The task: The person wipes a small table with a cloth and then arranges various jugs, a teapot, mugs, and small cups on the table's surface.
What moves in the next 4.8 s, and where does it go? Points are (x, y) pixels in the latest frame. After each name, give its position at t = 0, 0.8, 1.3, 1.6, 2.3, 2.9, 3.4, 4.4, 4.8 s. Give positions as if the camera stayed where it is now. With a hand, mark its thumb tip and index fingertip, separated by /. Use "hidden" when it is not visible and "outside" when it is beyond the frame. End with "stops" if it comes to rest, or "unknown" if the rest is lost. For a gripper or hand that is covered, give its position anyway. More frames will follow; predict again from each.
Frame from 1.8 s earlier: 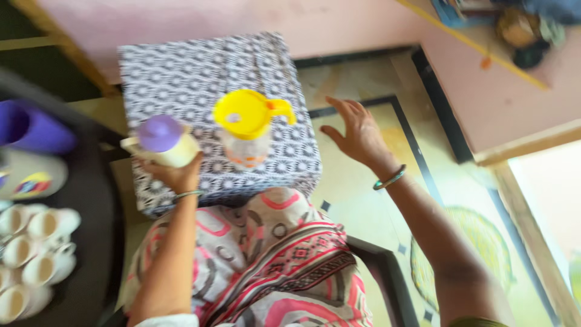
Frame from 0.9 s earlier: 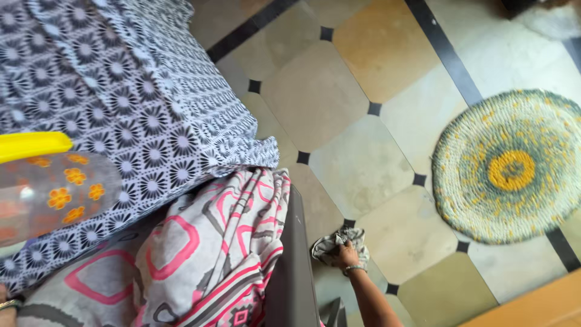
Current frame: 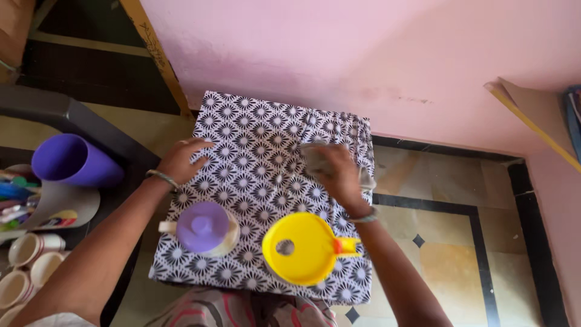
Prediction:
grey-green wiping cloth: (318, 160) (380, 133) (418, 151) (306, 113) (331, 127) (365, 143) (379, 113) (257, 125) (282, 107)
left hand: (206, 159)/(211, 145) (237, 141)/(231, 120) (237, 139)/(228, 119) (235, 138)/(228, 119) (236, 140)/(229, 120) (232, 136)/(220, 116) (234, 136)/(216, 113) (257, 125)/(259, 121) (292, 115)/(287, 125)
right hand: (314, 174)/(316, 149) (374, 132)/(384, 136) (413, 149)/(423, 152) (306, 129)/(299, 108) (346, 140)/(340, 127) (370, 167)/(365, 153) (380, 126)/(386, 111) (330, 154)/(339, 137) (330, 154)/(339, 137)

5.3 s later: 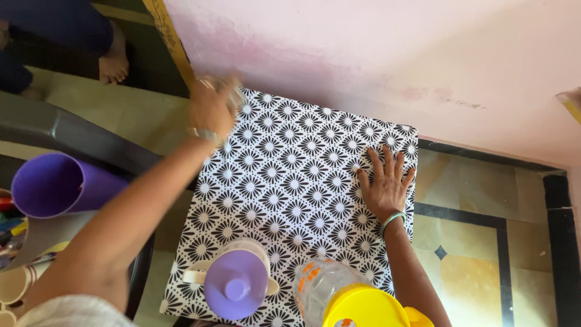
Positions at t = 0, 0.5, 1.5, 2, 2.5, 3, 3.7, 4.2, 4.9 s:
grey-green wiping cloth: (227, 95) (214, 136) outside outside outside outside outside outside outside
clear flowered jug with yellow lid: (343, 296) (343, 296) (343, 296) (357, 310) (342, 287) (342, 288) (354, 276) (346, 297) (343, 313)
left hand: (228, 102)/(225, 77) (197, 142)/(194, 118) outside/(339, 264) outside/(360, 294) outside/(341, 290) outside/(349, 290) (361, 308)/(355, 266) outside/(343, 293) outside/(350, 323)
right hand: (359, 170)/(371, 148) (362, 176)/(372, 157) outside outside/(335, 311) outside outside/(379, 306) outside/(339, 299) outside/(428, 315) (462, 318)/(443, 291)

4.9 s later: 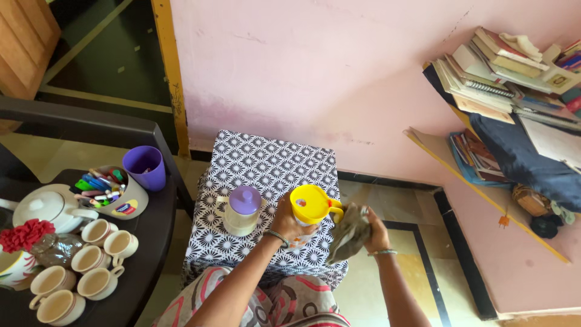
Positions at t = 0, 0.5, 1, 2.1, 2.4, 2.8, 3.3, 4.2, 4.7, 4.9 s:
grey-green wiping cloth: (350, 233) (330, 237) (323, 243) (328, 239) (326, 246) (324, 245) (324, 240) stops
clear flowered jug with yellow lid: (307, 214) (307, 214) (308, 213) (308, 211) (308, 212) (309, 212) (305, 186) (344, 131) (339, 128) (334, 136)
left hand: (319, 223)/(308, 194) (319, 219)/(307, 193) (318, 219)/(310, 196) (319, 220)/(307, 191) (319, 218)/(309, 193) (318, 218)/(306, 189) (320, 196)/(301, 171) (304, 203)/(309, 192) (300, 200)/(301, 190) (315, 194)/(295, 171)
right hand: (369, 214)/(360, 208) (365, 206)/(362, 204) (338, 222)/(341, 208) (344, 209)/(342, 203) (343, 224)/(343, 214) (342, 219)/(342, 211) (339, 222)/(341, 211) (368, 134)/(375, 135) (365, 130)/(370, 132) (366, 131)/(369, 134)

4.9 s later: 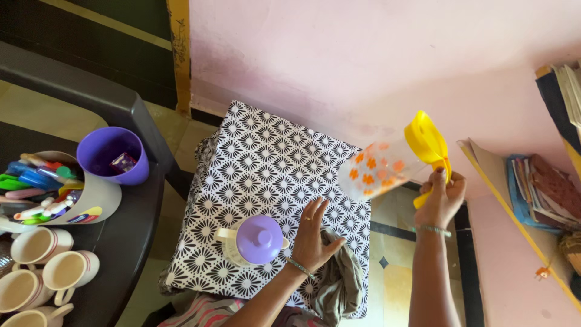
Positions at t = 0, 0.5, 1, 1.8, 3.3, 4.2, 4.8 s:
grey-green wiping cloth: (340, 278) (340, 278) (350, 233) (428, 241) (335, 289) (348, 270) (351, 269)
clear flowered jug with yellow lid: (392, 163) (356, 200) (358, 190) (371, 244) (357, 222) (405, 144) (396, 146)
left hand: (346, 238)/(326, 201) (350, 247)/(319, 199) (356, 248)/(326, 202) (359, 258)/(357, 232) (359, 245)/(329, 209) (350, 277)/(358, 275) (343, 275)/(356, 270)
right hand: (441, 169)/(443, 173) (361, 273)/(384, 246) (352, 255)/(370, 230) (414, 228)/(413, 214) (365, 280)/(362, 268) (437, 154)/(445, 155) (427, 155)/(455, 154)

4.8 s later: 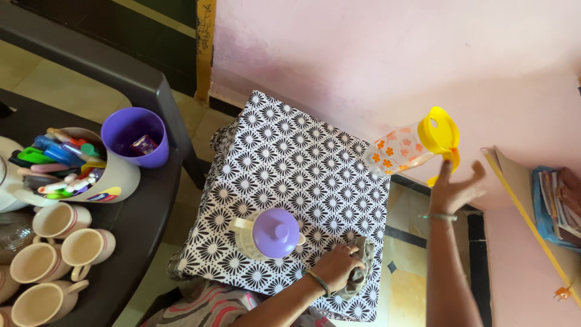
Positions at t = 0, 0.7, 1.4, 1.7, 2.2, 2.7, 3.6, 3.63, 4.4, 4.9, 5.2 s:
grey-green wiping cloth: (356, 268) (340, 262) (345, 258) (348, 257) (352, 258) (344, 258) (328, 258) (328, 258) (320, 266) (360, 223) (330, 175)
cream flask with purple lid: (269, 234) (272, 187) (272, 163) (271, 132) (263, 89) (274, 90) stops
purple plastic tumbler: (136, 137) (136, 137) (136, 137) (136, 137) (136, 137) (136, 137) (346, 135) (348, 134) (343, 131) stops
left hand: (347, 273)/(361, 269) (337, 248)/(342, 239) (337, 255)/(342, 247) (337, 257)/(342, 246) (347, 277)/(356, 271) (344, 263)/(347, 242) (335, 167)/(339, 135) (337, 162)/(342, 132) (322, 169)/(326, 134) (257, 229)/(252, 198) (245, 222)/(237, 193)
right hand: (442, 159)/(472, 159) (278, 210)/(294, 156) (292, 184)/(273, 131) (286, 143)/(280, 101) (269, 94)/(277, 54) (169, 169)/(165, 143) (347, 153)/(348, 148) (348, 152)/(349, 147) (322, 272)/(319, 248) (356, 222)/(373, 202) (319, 189)/(329, 176)

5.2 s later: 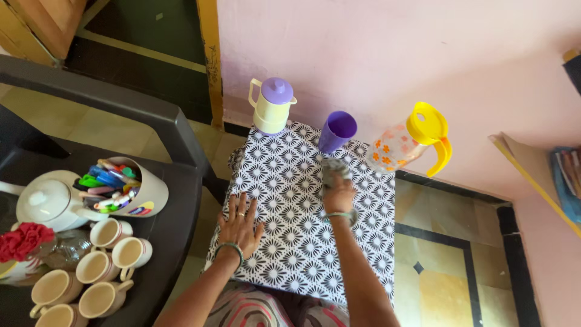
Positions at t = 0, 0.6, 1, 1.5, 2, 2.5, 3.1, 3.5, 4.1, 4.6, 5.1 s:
grey-green wiping cloth: (335, 175) (401, 219) (264, 224) (406, 280) (228, 277) (385, 294) (370, 274) (341, 254) (341, 262) (343, 268) (343, 268)
purple plastic tumbler: (337, 132) (337, 132) (337, 132) (337, 132) (337, 132) (337, 132) (337, 132) (337, 132) (337, 132) (337, 132) (353, 133)
white tub of pens: (124, 187) (124, 187) (124, 187) (124, 187) (124, 187) (124, 187) (124, 187) (140, 194) (156, 187) (302, 195) (330, 138)
left hand: (262, 222)/(253, 199) (258, 217)/(245, 194) (255, 220)/(244, 197) (252, 217)/(242, 195) (258, 198)/(250, 186) (263, 232)/(255, 206) (227, 259)/(239, 239) (150, 208)/(114, 139) (164, 208)/(147, 149) (302, 214)/(305, 165) (321, 155)/(331, 115)
right hand: (327, 190)/(334, 177) (394, 227)/(405, 219) (286, 241)/(283, 235) (401, 280)/(415, 263) (239, 294)/(229, 265) (393, 305)/(396, 285) (377, 292)/(379, 273) (351, 263)/(358, 243) (351, 273)/(357, 251) (330, 202)/(339, 179) (349, 146)/(357, 144)

